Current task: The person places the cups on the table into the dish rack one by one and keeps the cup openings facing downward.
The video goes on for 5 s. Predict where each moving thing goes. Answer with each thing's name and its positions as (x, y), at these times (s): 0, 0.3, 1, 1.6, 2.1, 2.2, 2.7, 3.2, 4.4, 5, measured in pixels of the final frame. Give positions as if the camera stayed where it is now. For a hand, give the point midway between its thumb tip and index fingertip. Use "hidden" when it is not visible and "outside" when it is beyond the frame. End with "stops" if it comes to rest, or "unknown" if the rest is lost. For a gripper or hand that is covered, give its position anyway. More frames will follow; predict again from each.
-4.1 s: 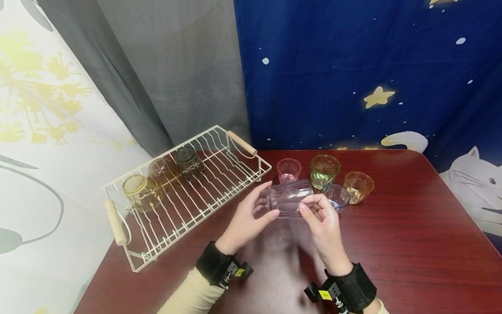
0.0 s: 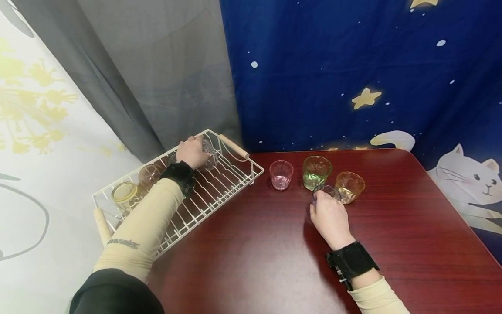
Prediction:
blue glass cup: (325, 196) (325, 197) (326, 197) (326, 197) (323, 196) (323, 195) (319, 194) (301, 196) (279, 207) (279, 204)
left hand: (210, 145) (210, 144) (210, 143) (211, 146) (220, 150) (227, 154) (246, 179) (256, 196) (271, 201) (269, 198)
right hand: (318, 202) (318, 201) (320, 202) (321, 201) (323, 198) (322, 197) (319, 195) (307, 198) (292, 213) (292, 213)

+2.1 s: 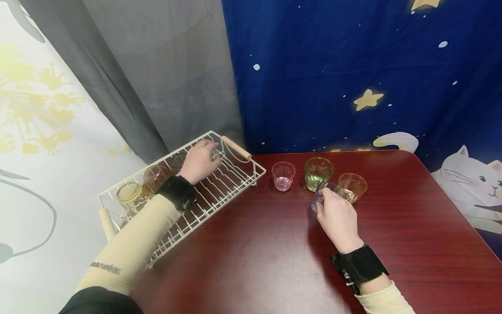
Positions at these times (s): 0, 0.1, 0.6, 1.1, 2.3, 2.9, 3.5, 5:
blue glass cup: (324, 196) (323, 195) (319, 194) (301, 196) (279, 207) (279, 203) (279, 198) (207, 182)
left hand: (223, 151) (229, 155) (248, 180) (257, 196) (273, 201) (270, 198) (272, 193) (208, 174)
right hand: (324, 199) (323, 198) (321, 195) (308, 198) (293, 213) (294, 213) (296, 213) (339, 184)

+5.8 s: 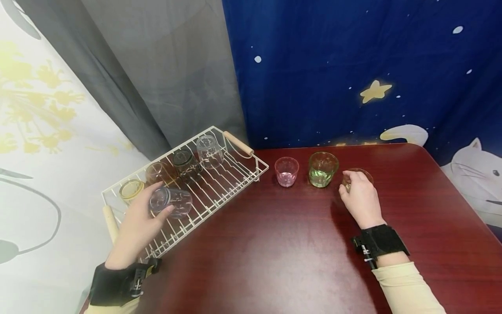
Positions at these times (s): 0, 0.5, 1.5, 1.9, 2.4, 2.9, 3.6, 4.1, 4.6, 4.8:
blue glass cup: (170, 202) (158, 218) (153, 230) (154, 231) (155, 233) (150, 233) stops
amber glass cup: (355, 181) (356, 180) (355, 180) (355, 180) (353, 182) (354, 178) (324, 179) (299, 192) (287, 197) (287, 198)
left hand: (171, 193) (158, 210) (157, 221) (157, 221) (159, 221) (161, 205) (230, 191) (257, 190) (277, 196) (279, 197)
right hand: (347, 179) (351, 182) (351, 183) (350, 183) (352, 183) (357, 177) (336, 177) (315, 192) (306, 200) (304, 203)

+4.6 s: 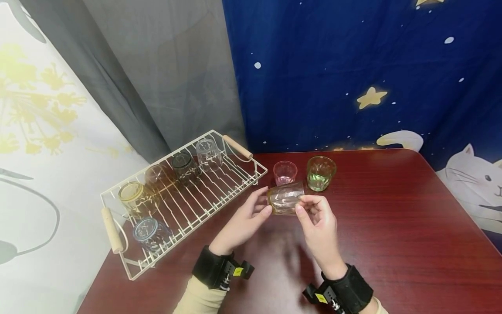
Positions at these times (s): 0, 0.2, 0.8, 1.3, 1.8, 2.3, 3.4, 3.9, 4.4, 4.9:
amber glass cup: (285, 198) (285, 200) (279, 200) (274, 197) (258, 186) (224, 181) (181, 206) (180, 209) stops
left hand: (275, 198) (277, 200) (273, 193) (267, 187) (255, 175) (221, 172) (183, 196) (184, 203) (186, 203) (187, 199)
right hand: (303, 203) (302, 205) (296, 207) (289, 210) (288, 203) (302, 185) (313, 172) (316, 176) stops

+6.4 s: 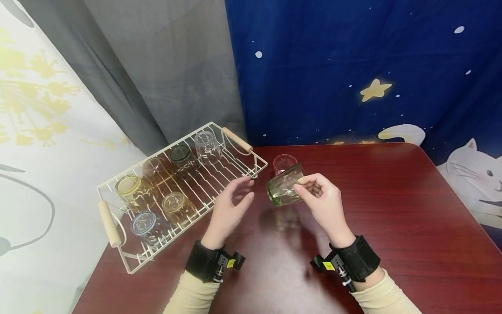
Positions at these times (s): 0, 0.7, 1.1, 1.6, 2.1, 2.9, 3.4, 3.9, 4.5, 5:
green glass cup: (286, 186) (281, 190) (277, 191) (276, 193) (270, 188) (244, 176) (216, 173) (209, 177) (208, 185) (207, 186)
left hand: (256, 186) (272, 189) (272, 186) (270, 185) (264, 178) (245, 164) (220, 159) (214, 168) (213, 176) (212, 178)
right hand: (301, 184) (297, 194) (295, 197) (294, 200) (290, 199) (287, 183) (282, 170) stops

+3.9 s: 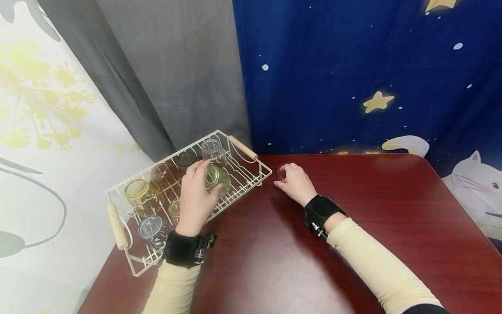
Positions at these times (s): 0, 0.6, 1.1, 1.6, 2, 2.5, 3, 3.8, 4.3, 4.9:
green glass cup: (217, 179) (215, 187) (214, 189) (213, 192) stops
pink glass cup: (285, 174) (288, 172) (288, 173) (290, 171) (295, 171) (300, 171) (291, 174) (277, 186) stops
left hand: (220, 173) (219, 181) (218, 183) (215, 182) (215, 181) (225, 174) (257, 180) (266, 183) stops
right hand: (282, 177) (286, 179) (286, 179) (288, 179) (293, 175) (299, 173) (295, 178) (288, 193) stops

